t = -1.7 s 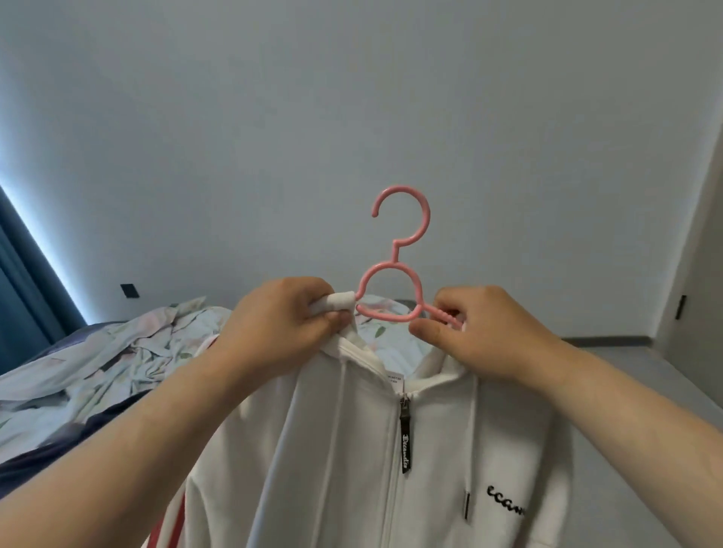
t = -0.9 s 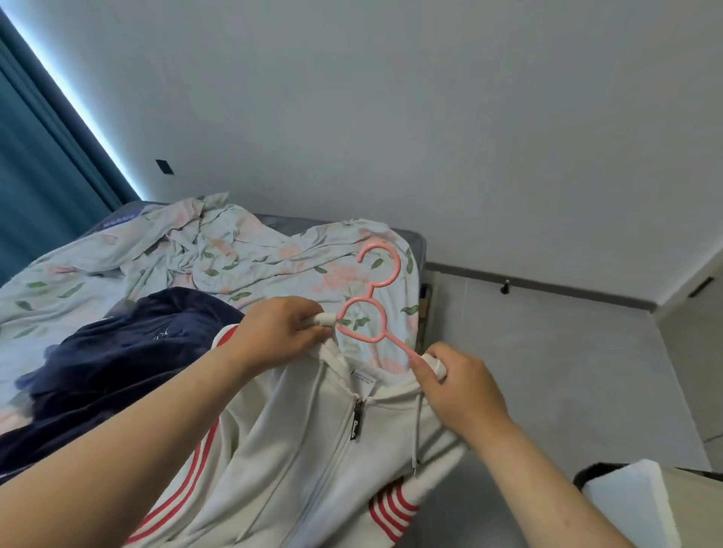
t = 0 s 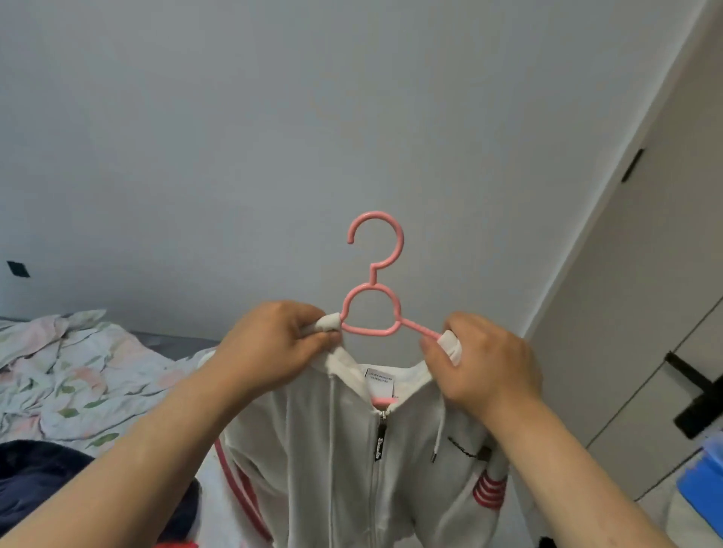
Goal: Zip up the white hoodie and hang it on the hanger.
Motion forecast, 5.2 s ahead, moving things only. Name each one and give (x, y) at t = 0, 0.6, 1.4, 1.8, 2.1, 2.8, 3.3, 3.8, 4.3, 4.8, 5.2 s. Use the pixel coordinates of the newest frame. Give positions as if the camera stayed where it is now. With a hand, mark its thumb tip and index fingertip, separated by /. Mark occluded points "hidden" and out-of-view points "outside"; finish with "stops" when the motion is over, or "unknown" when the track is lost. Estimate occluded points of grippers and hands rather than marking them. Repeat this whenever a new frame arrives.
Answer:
white zip hoodie with red stripes: (361, 469) (427, 325) (497, 385) (508, 388) (521, 367) (554, 418) outside hidden hidden hidden hidden
pink plastic hanger: (372, 296) (457, 240) (553, 306) (583, 334) (612, 354) outside hidden hidden hidden hidden hidden
left hand: (336, 331)/(321, 346) (424, 255)/(415, 267) (510, 314)/(494, 316) (541, 335)/(530, 333) (570, 345)/(560, 343) (672, 448)/(675, 452) outside unknown
right hand: (426, 341)/(455, 351) (474, 268)/(497, 273) (573, 344)/(596, 375) (593, 373)/(602, 394) (604, 384)/(606, 408) (639, 489)/(608, 496) unknown

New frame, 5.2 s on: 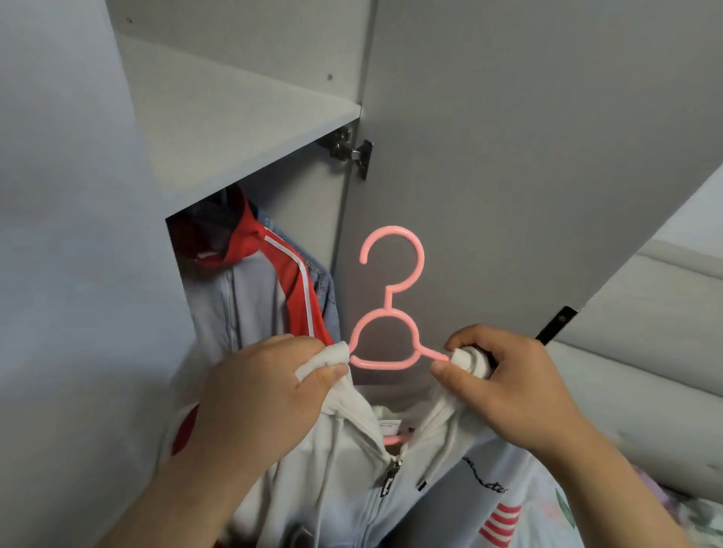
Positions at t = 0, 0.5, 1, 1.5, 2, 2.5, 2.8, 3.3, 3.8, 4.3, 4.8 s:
white zip hoodie with red stripes: (361, 480) (365, 355) (333, 384) (360, 450) (339, 408) (293, 335) (273, 306) (253, 300) (249, 314) (248, 319) (259, 337)
pink plastic hanger: (387, 319) (364, 278) (342, 315) (335, 347) (297, 306) (253, 239) (234, 220) (209, 208) (206, 224) stops
left hand: (338, 363)/(332, 336) (327, 316)/(318, 311) (321, 344)/(307, 332) (313, 377)/(297, 381) (273, 336)/(273, 345) (226, 260)/(197, 241) (181, 192)/(157, 171) (156, 178)/(144, 186) (157, 179)/(141, 184) (157, 180)/(140, 184) (166, 191)/(123, 164)
right hand: (431, 367)/(448, 365) (393, 320)/(402, 299) (374, 352)/(381, 355) (402, 412)/(405, 391) (380, 369)/(406, 375) (318, 296)/(336, 318) (291, 268)/(295, 281) (264, 245)/(279, 264) (262, 265)/(271, 274) (268, 269)/(269, 266) (271, 290)/(275, 286)

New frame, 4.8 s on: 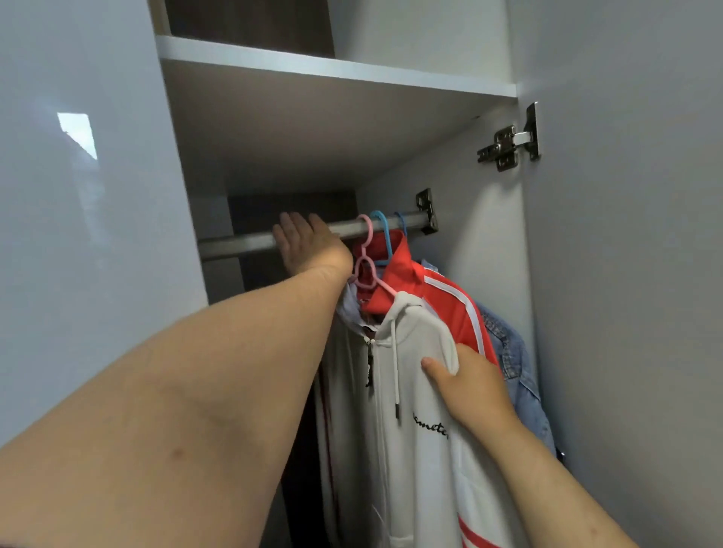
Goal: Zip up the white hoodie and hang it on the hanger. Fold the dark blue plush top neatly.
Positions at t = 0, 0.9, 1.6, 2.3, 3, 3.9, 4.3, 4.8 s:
white zip hoodie with red stripes: (407, 429) (408, 515) outside outside hidden hidden hidden hidden
left hand: (331, 233)/(308, 216) outside outside unknown
right hand: (427, 353)/(438, 356) outside outside outside unknown

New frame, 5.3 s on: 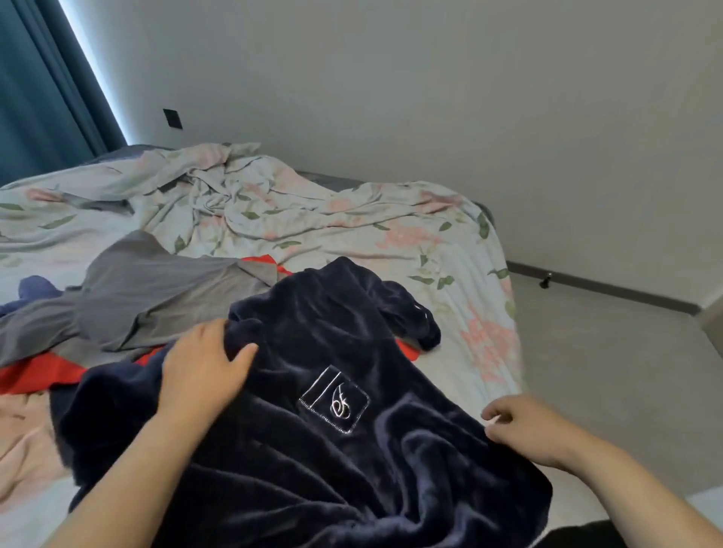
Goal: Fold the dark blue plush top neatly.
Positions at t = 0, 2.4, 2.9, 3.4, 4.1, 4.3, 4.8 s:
left hand: (252, 346)/(223, 330) outside unknown
right hand: (488, 432)/(480, 423) outside unknown

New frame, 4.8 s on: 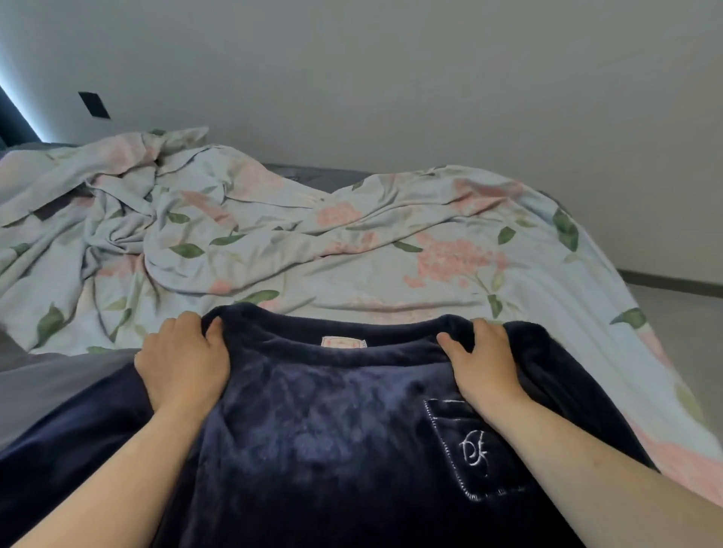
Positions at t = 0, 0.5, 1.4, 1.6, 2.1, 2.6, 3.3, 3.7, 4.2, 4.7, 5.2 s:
left hand: (206, 318)/(196, 342) (225, 251)/(211, 265) (233, 241)/(214, 254) (243, 242)/(219, 246) (385, 453)/(347, 401) (387, 448)/(343, 396) (385, 440)/(340, 391) (381, 436)/(340, 382) outside outside (545, 521)/(511, 491)
right hand: (441, 332)/(458, 344) (416, 269)/(433, 279) (383, 411)/(396, 362) (383, 409)/(397, 363) (414, 381)/(412, 352) (621, 521)/(644, 436) outside (671, 539)/(604, 456) outside outside (633, 544)/outside

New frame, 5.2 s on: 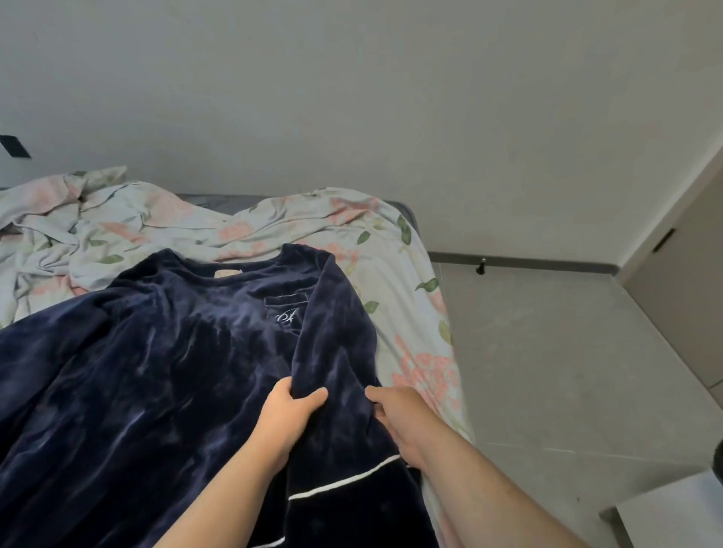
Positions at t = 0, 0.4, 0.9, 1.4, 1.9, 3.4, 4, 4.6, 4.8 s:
left hand: (325, 395)/(317, 387) (334, 279)/(324, 301) (282, 259)/(288, 253) (312, 461)/(297, 443) (316, 535)/(314, 521) (79, 467)/(48, 433) (51, 478)/(45, 445) outside outside
right hand: (363, 395)/(354, 404) (340, 386)/(335, 399) (343, 387)/(365, 407) (352, 374)/(360, 404) (391, 460)/(402, 477) (224, 519)/(242, 446) (128, 486)/(156, 434) (124, 523)/(140, 471) (104, 465)/(88, 497)

